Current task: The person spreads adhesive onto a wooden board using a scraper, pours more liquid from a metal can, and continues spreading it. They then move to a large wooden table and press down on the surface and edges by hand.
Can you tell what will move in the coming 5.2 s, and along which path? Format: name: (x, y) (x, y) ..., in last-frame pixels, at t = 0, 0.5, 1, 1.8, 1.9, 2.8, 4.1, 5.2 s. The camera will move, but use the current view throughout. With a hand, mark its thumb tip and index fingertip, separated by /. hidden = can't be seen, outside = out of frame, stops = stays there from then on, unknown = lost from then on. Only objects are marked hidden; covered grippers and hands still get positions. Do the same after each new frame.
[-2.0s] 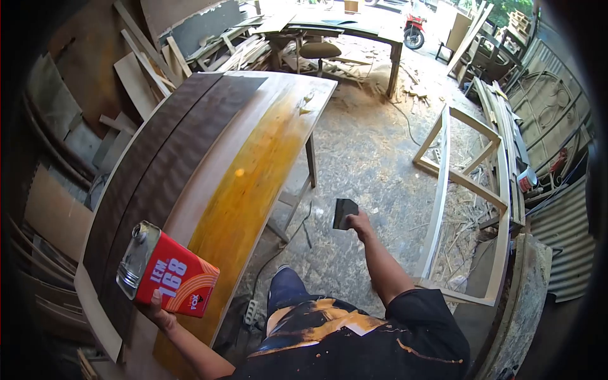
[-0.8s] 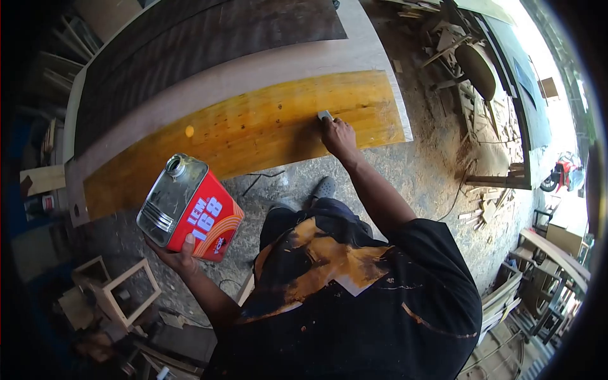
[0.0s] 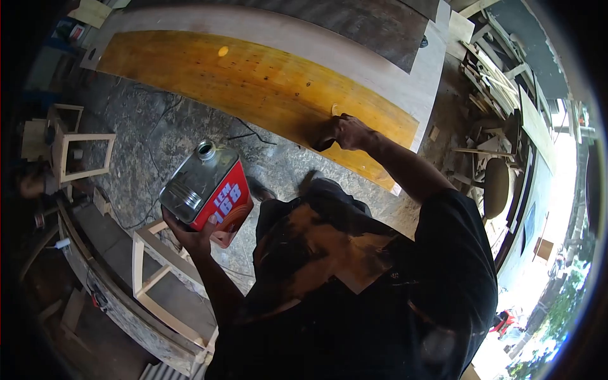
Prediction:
red metal glue can: (209, 193) (255, 210) (280, 191) (294, 183) (291, 183) (284, 188) (310, 207) (310, 228)
dark flat glue scraper: (325, 136) (329, 110) (327, 130) (333, 140) (329, 140) (373, 111) (402, 150) (409, 172)
left hand: (212, 217)/(165, 199) (269, 233)/(213, 215) (288, 209)/(250, 195) (299, 203)/(268, 186) (296, 203)/(263, 189) (291, 213)/(247, 192) (304, 243)/(256, 198) (302, 266)/(252, 213)
right hand: (333, 136)/(326, 138) (342, 109)/(324, 109) (336, 133)/(322, 125) (328, 140)/(328, 129) (327, 137)/(331, 128) (375, 113)/(373, 101) (409, 157)/(407, 122) (415, 181)/(416, 145)

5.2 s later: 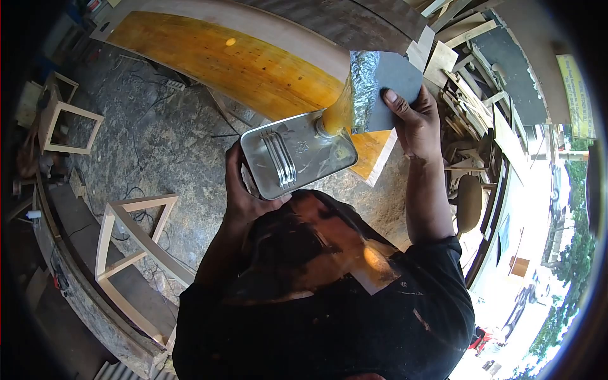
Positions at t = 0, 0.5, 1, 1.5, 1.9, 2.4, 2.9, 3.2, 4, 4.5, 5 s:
red metal glue can: (297, 155) (294, 155) (290, 153) (285, 150) (281, 149) (275, 147) (266, 144) (257, 141) (260, 141) (260, 141) (253, 148)
dark flat glue scraper: (384, 91) (394, 87) (396, 79) (393, 75) (370, 84) (337, 90) (315, 119) (323, 138) (341, 79) (324, 92) (319, 94)
left hand: (286, 196)/(246, 138) (284, 198)/(244, 139) (279, 196)/(238, 137) (276, 193)/(234, 135) (269, 192)/(227, 135) (264, 192)/(220, 133) (258, 190)/(213, 131) (255, 185)/(209, 127) (247, 189)/(204, 129) (247, 188)/(208, 129) (242, 193)/(200, 136)
right hand: (389, 93)/(388, 75) (398, 93)/(399, 74) (399, 89)/(400, 69) (399, 89)/(403, 69) (379, 97)/(383, 87) (350, 103)/(355, 88) (344, 123)/(329, 114) (357, 143)/(332, 134) (347, 90)/(347, 79) (346, 106)/(339, 92) (334, 113)/(336, 99)

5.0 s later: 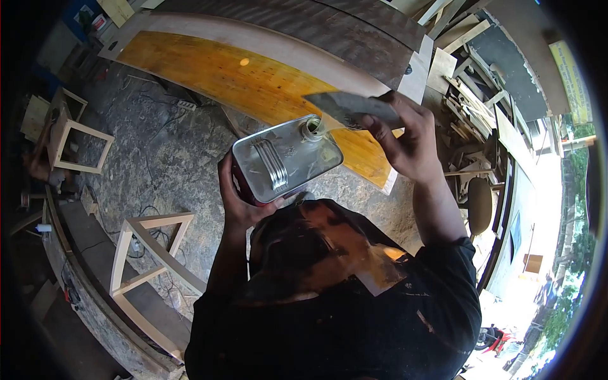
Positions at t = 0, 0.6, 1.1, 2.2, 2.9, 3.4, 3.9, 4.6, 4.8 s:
red metal glue can: (287, 160) (277, 166) (233, 176) (148, 165) (151, 157) (123, 171) (107, 118) (123, 79) (121, 80)
dark flat glue scraper: (351, 109) (310, 153) (333, 122) (285, 111) (392, 175) (233, 90) (198, 68) (236, 112) (226, 118)
left hand: (278, 200)/(235, 149) (270, 204)/(229, 155) (234, 207)/(187, 175) (136, 180)/(113, 156) (139, 173)/(118, 146) (114, 184)/(93, 166) (99, 127)/(83, 115) (107, 82)/(108, 63) (106, 83)/(106, 63)
right hand: (365, 124)/(366, 113) (340, 153)/(322, 148) (346, 125)/(336, 111) (283, 108)/(285, 112) (388, 177)/(390, 173) (225, 96)/(227, 97) (193, 69)/(197, 69) (233, 110)/(243, 111) (217, 120)/(230, 121)

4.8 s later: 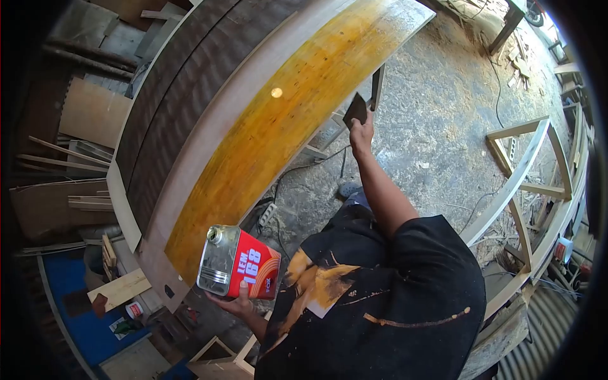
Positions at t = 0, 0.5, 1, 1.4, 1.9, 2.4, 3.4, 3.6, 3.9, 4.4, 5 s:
red metal glue can: (238, 264) (236, 277) (242, 280) (258, 311) (260, 337) (268, 331) (214, 295) stops
dark flat glue scraper: (355, 111) (299, 66) (267, 143) (324, 69) (221, 298) (268, 261) (286, 286) (281, 288) (282, 284) (275, 282) (275, 278)
small round can cap: hidden hidden hidden (179, 280) (179, 280) (179, 280) (179, 280) (247, 295) (227, 298) (195, 283) (196, 283)
left hand: (241, 285)/(204, 284) (239, 298)/(208, 299) (244, 295)/(218, 306) (264, 320)/(245, 340) (268, 341)/(258, 360) (271, 335)/(259, 348) (252, 297)/(243, 294) (252, 290)/(245, 285) (227, 309)/(223, 305) (201, 299)/(196, 298) (201, 300)/(198, 299)
right hand: (355, 121)/(360, 108) (307, 77)/(301, 66) (270, 148)/(273, 145) (317, 77)/(319, 66) (222, 303)/(217, 301) (267, 261)/(264, 258) (290, 291)/(290, 289) (283, 293)/(284, 292) (285, 289)/(285, 288) (278, 287)/(279, 286) (280, 283)/(278, 281)

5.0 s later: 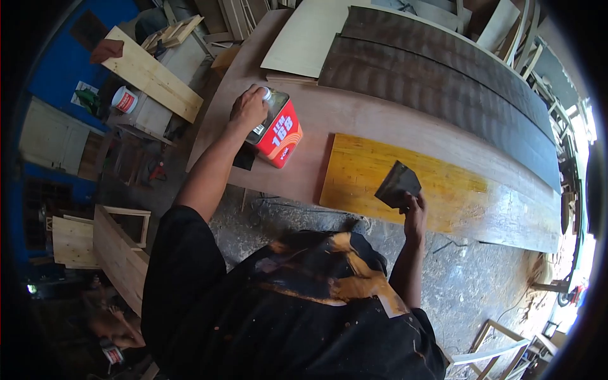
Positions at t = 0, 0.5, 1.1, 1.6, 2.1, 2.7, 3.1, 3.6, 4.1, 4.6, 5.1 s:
dark flat glue scraper: (398, 185) (278, 99) (265, 106) (265, 106) (265, 106) (265, 106) hidden hidden hidden hidden hidden
left hand: (264, 100)/(263, 94) (240, 205)/(238, 202) (249, 278)/(250, 282) (221, 206)/(222, 203) (192, 172)/(201, 173) (118, 221)/(123, 217) (111, 236)/(115, 234) (99, 208)/(99, 208) (98, 201)/(97, 201) (91, 196)/(90, 196) (89, 192)/(90, 192)
right hand: (409, 194)/(407, 191) (294, 93)/(290, 77) (269, 92)/(266, 84) (262, 135)/(259, 119) (208, 174)/(200, 157) (123, 219)/(117, 214) (107, 227)/(105, 226) (93, 198)/(92, 200) (94, 197)/(94, 197) (89, 191)/(89, 192) (86, 186)/(85, 187)

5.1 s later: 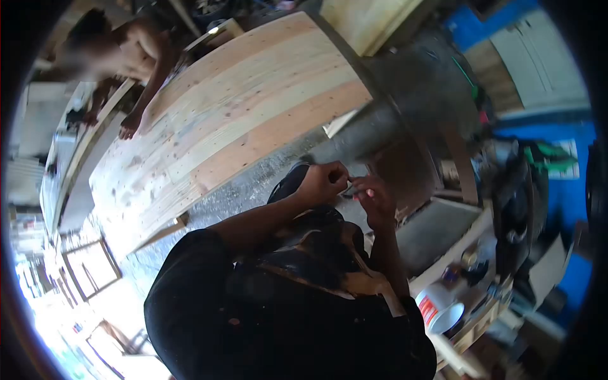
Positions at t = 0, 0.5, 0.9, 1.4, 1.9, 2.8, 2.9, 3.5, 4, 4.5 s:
left hand: (345, 178)/(342, 177) (301, 99)/(303, 104) (222, 130)/(212, 130) (282, 122)/(267, 123) (304, 93)/(302, 95) (308, 112)/(306, 113) (294, 124)/(293, 124) (276, 150)/(281, 154) (315, 116)/(310, 120) (314, 125)/(310, 125)
right hand: (361, 194)/(359, 188) (373, 79)/(369, 71) (331, 56)/(327, 56) (357, 33)/(351, 34) (368, 28)/(361, 26) (311, 64)/(303, 54) (303, 63)/(295, 52) (294, 92)/(295, 88) (320, 124)/(322, 123) (321, 125)/(319, 122)

